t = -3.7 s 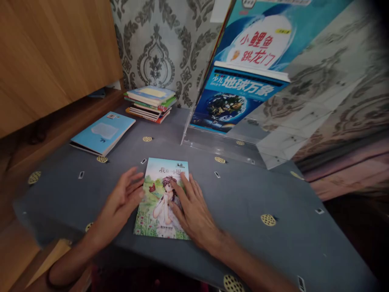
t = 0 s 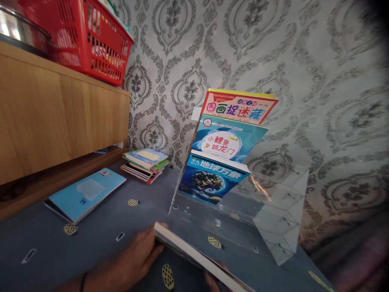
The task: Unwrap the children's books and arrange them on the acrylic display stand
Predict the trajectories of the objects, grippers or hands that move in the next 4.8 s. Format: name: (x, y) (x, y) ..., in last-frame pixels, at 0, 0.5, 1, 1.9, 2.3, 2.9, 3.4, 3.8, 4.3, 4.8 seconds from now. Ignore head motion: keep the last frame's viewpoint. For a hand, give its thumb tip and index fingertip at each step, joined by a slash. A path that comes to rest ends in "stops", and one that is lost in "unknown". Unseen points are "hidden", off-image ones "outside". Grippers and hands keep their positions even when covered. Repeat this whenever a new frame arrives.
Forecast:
green book with girl in white: (198, 260) (201, 263) (204, 268) (194, 222) (201, 199) (228, 174) (220, 176) (216, 176) (216, 175) (208, 177)
left hand: (159, 247)/(166, 228) (159, 247)/(167, 229) (163, 239)/(170, 227) (170, 220)/(173, 213) (176, 201)/(175, 195) (195, 174)/(193, 170) (191, 175)/(189, 174) (188, 175)/(187, 173) (190, 176)/(188, 178) (184, 175)/(186, 170)

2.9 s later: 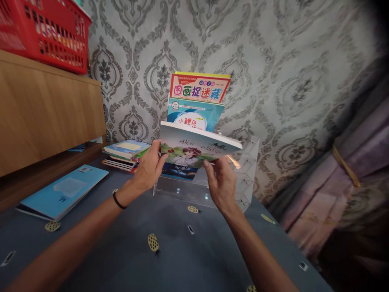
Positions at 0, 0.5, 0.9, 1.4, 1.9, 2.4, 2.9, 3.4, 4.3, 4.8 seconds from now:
green book with girl in white: (193, 148) (189, 152) (188, 153) (189, 153) (183, 156) stops
left hand: (167, 153)/(165, 150) (165, 156)/(163, 155) (164, 156)/(163, 155) (167, 158)/(165, 160) (162, 158)/(164, 154) (162, 157)/(164, 153) (163, 157)/(165, 154) (162, 156)/(164, 152) (161, 154)/(164, 148) (160, 154)/(163, 148)
right hand: (206, 161)/(206, 165) (202, 163)/(201, 161) (201, 163)/(200, 167) (203, 164)/(200, 162) (199, 166)/(197, 161) (199, 165)/(193, 161) (198, 165)/(193, 160) (198, 165)/(194, 162) stops

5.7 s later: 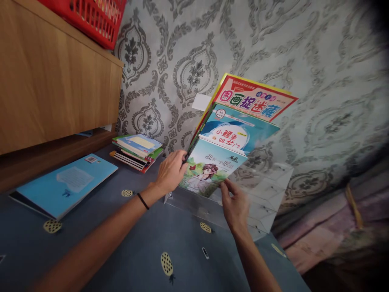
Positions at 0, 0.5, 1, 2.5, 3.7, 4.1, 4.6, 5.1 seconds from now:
left hand: (184, 163)/(188, 157) (184, 162)/(188, 155) (185, 163)/(190, 151) (185, 162)/(189, 152) (165, 144)/(173, 138) (168, 146)/(176, 142) (159, 143)/(164, 138) (92, 164)/(89, 160)
right hand: (221, 182)/(218, 178) (219, 183)/(219, 179) (220, 183)/(221, 177) (220, 183)/(220, 179) (220, 185)/(219, 180) (221, 185)/(219, 180) (224, 190)/(230, 178) (186, 245)/(176, 233)

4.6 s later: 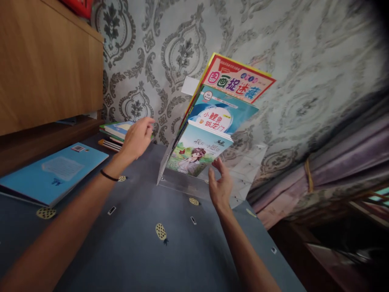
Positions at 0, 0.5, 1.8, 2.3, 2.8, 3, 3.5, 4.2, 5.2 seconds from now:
blue book with girl in overalls: (55, 172) (63, 171) (111, 201) (112, 202) (110, 203) (117, 212) (143, 227) (144, 225) (142, 233)
black book with colorful pictures: hidden hidden (59, 177) (59, 177) (59, 177) (59, 177) (59, 177) (67, 169) (47, 174)
left hand: (149, 127)/(155, 122) (81, 152)/(77, 150) (113, 182)/(110, 170) (115, 181)/(105, 170) (112, 182)/(102, 165) (113, 190)/(108, 176) (117, 199)/(120, 190) (66, 174)/(58, 177) (130, 198)/(133, 187)
right hand: (211, 168)/(216, 157) (178, 215)/(169, 207) (176, 220)/(165, 218) (175, 220)/(165, 218) (177, 220)/(166, 218) (174, 222)/(164, 217) (160, 239)/(153, 221) (161, 238)/(153, 222) (164, 241)/(156, 224)

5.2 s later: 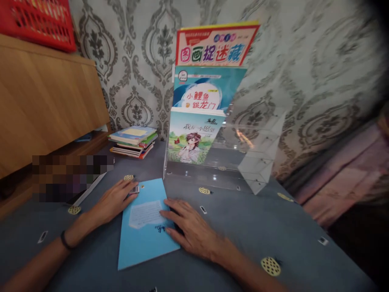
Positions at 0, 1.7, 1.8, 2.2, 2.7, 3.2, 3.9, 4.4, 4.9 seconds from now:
blue book with girl in overalls: (146, 221) (152, 227) (152, 225) (147, 236) (166, 241) (168, 245) stops
right hand: (167, 229)/(159, 214) (175, 243)/(171, 220) (176, 241)/(172, 222) (195, 241)/(176, 235) (195, 254)/(182, 261) (193, 222)/(197, 237) (140, 224)/(141, 204) (146, 224)/(153, 199) (187, 207)/(179, 198)

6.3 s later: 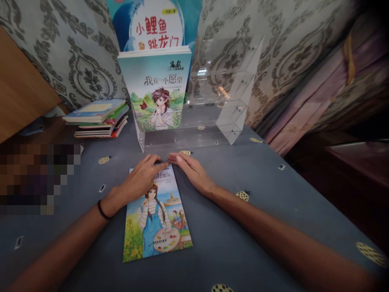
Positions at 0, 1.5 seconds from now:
left hand: (151, 172)/(170, 163) (162, 185)/(180, 188)

